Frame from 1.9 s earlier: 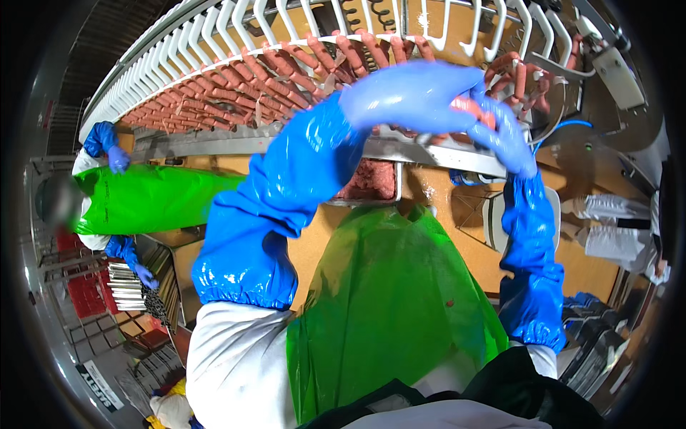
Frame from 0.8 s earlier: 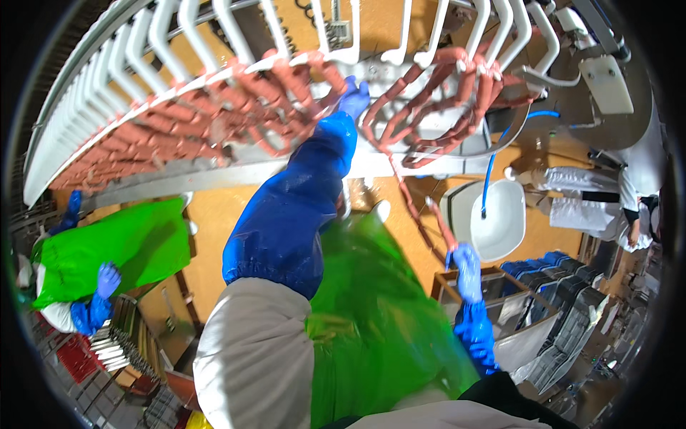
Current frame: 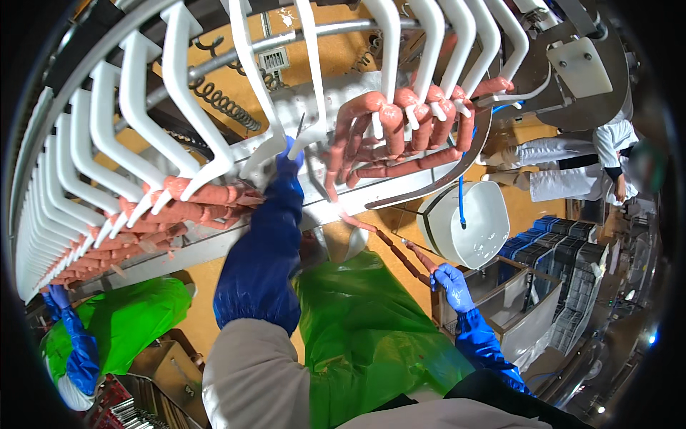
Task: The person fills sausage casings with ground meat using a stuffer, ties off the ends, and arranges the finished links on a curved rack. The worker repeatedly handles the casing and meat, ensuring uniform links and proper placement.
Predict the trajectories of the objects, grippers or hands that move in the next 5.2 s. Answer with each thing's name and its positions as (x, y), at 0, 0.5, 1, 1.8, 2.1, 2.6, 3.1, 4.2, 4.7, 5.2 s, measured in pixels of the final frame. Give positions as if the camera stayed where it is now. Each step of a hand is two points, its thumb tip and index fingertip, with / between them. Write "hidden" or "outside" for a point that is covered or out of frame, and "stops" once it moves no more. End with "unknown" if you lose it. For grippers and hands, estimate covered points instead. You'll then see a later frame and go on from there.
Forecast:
long string of pink sausage links: (381, 150) (367, 151) (365, 153) (310, 169) (297, 164) (274, 158) (281, 159) (261, 166) (224, 179) (224, 181)
thin steel knife: (299, 129) (413, 68) hidden hidden hidden hidden hidden hidden hidden hidden
left hand: (300, 146)/(299, 142) (385, 151)/(369, 137) outside (301, 203)/(302, 198) (247, 248)/(244, 249) (243, 223)/(256, 220) (254, 298)/(253, 307) (246, 228)/(246, 208) (224, 230)/(225, 233) (268, 271)/(268, 262)
right hand: (437, 273)/(434, 281) (417, 251)/(414, 261) (435, 257)/(430, 266) (321, 253)/(326, 253) (239, 218)/(259, 213) (224, 231)/(233, 211) (256, 192)/(264, 181) (260, 215)/(256, 215) (228, 243)/(235, 238) (222, 225)/(229, 230)

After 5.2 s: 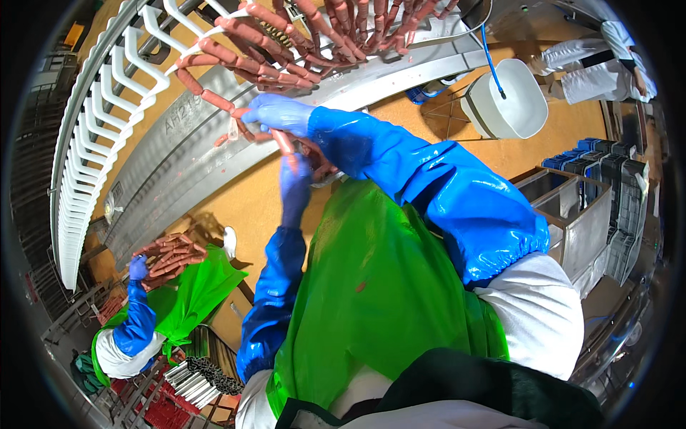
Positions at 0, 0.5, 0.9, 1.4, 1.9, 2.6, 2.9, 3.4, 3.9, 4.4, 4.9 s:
long string of pink sausage links: (247, 80) (216, 79) (245, 86) stops
thin steel knife: hidden hidden hidden hidden hidden (462, 17) (421, 6) hidden hidden hidden hidden
short loop of pink sausage links: hidden hidden hidden hidden hidden (403, 34) (407, 31) (420, 40) (441, 30) (406, 32) (356, 34)
left hand: (303, 155)/(303, 150) (152, 85)/(148, 82) (282, 145)/(267, 134) (334, 193)/(328, 189) (458, 87)/(452, 63) (415, 24)/(414, 35) (421, 31)/(420, 39) (442, 66)/(441, 70) (430, 9)/(419, 3) (424, 62)/(417, 57) (380, 42)/(371, 38)
right hand: (250, 116)/(259, 124) (368, 110)/(365, 115) (453, 48)/(447, 54) outside outside (490, 28)/(471, 25) (444, 16)/(435, 19) unknown

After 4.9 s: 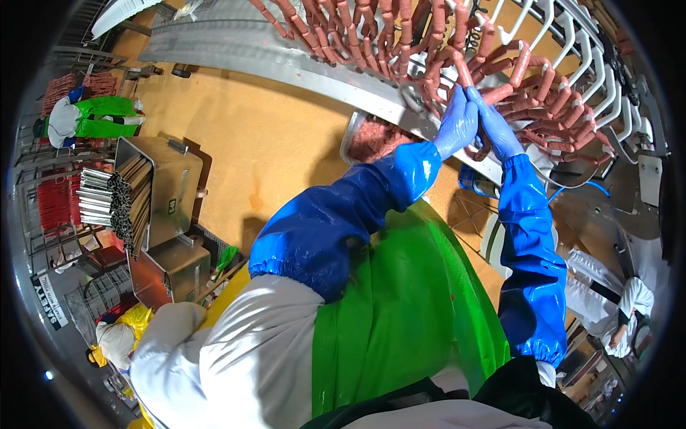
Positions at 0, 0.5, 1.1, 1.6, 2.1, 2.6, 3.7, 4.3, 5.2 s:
short loop of pink sausage links: (464, 80) (502, 91) (474, 106) (470, 81) (460, 80) outside (354, 85) (310, 60) (306, 44)
left hand: (474, 104)/(471, 95) (430, 118)/(431, 120) (485, 121)/(481, 122) (456, 124)/(445, 115) (435, 132)/(431, 137) outside/(228, 10) (315, 32)/(319, 38) (279, 48)/(287, 50) (306, 66)/(310, 73)
right hand: (472, 91)/(464, 109) (479, 98)/(479, 111) (491, 113)/(480, 118) (460, 109)/(457, 112) (448, 100)/(445, 89) outside (582, 208)/(584, 209) (641, 140)/(637, 130) (397, 38)/(401, 37)

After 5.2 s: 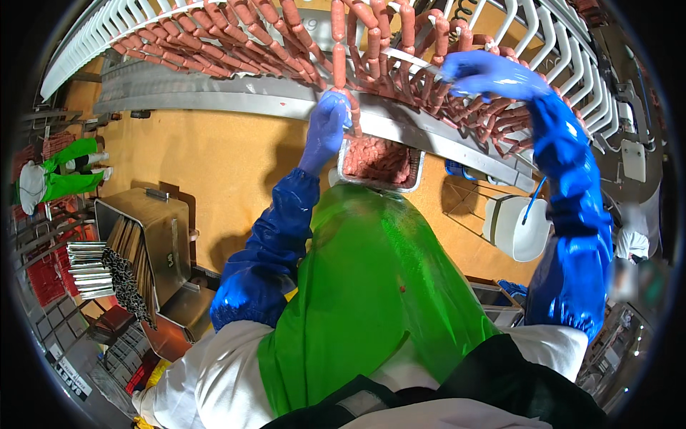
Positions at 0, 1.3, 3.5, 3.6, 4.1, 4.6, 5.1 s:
short loop of pink sausage links: (341, 80) (452, 127) (465, 394) (421, 398) outside (377, 425) outside
left hand: (345, 107)/(349, 114) (433, 153)/(434, 168) (443, 332)/(443, 328) (440, 345)/(441, 340) (427, 412)/(429, 412) outside outside
right hand: (459, 91)/(453, 84) (625, 89)/(624, 83) outside outside outside (376, 427)/(374, 425) outside

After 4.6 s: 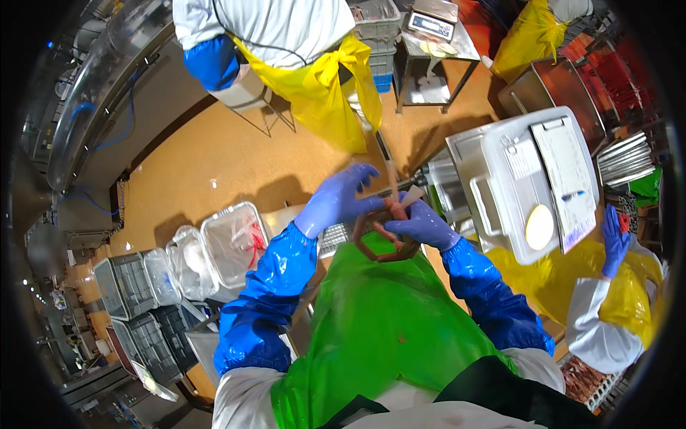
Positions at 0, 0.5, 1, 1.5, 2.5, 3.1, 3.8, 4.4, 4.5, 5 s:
short loop of pink sausage links: (386, 231) (435, 86) hidden hidden hidden (427, 21) (394, 80) (401, 258) (395, 287) (384, 412)
left hand: (374, 199)/(370, 177) (264, 98)/(261, 94) (248, 183)/(249, 182) (258, 196)/(260, 198) (263, 179)/(264, 180) (262, 182)/(263, 183) (282, 125)/(285, 129) (380, 142)/(380, 145) (387, 158)/(386, 161) (427, 235)/(423, 232)
right hand: (389, 229)/(382, 214) (436, 54)/(437, 58) outside (433, 18)/(432, 9) (452, 6)/(455, 1) (440, 11)/(443, 3) (397, 60)/(400, 62) (407, 261)/(404, 262) (405, 295)/(401, 294) outside

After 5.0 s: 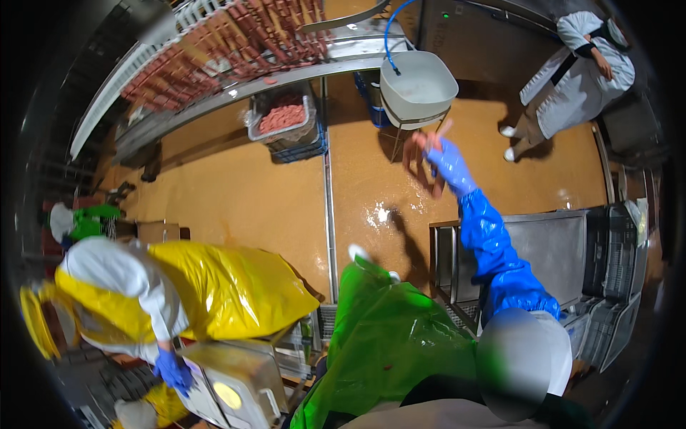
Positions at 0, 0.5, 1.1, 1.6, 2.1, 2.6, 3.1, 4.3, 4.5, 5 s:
short loop of pink sausage links: (426, 159) (431, 90) (404, 47) (214, 110) (196, 61) (201, 61) (201, 61) hidden hidden hidden
second long string of pink sausage links: (263, 38) (263, 38) (263, 38) (263, 38) (263, 38) (263, 38) (311, 56) (208, 34) (199, 37) (226, 43)
left hand: (325, 342)/(328, 341) (270, 209)/(275, 211) (307, 103)/(306, 95) (183, 94)/(183, 92) (176, 41)/(180, 43) (182, 40)/(178, 32) (214, 94)/(216, 87) (180, 15)/(185, 17) (189, 53)/(194, 53) (205, 69)/(206, 69)
right hand: (429, 143)/(427, 149) (418, 85)/(420, 79) (360, 23)/(364, 25) (207, 76)/(207, 82) (209, 78)/(211, 83) (306, 78)/(309, 81) (319, 68)/(322, 67) (183, 13)/(185, 21) (192, 27)/(195, 33) (194, 63)/(202, 66)

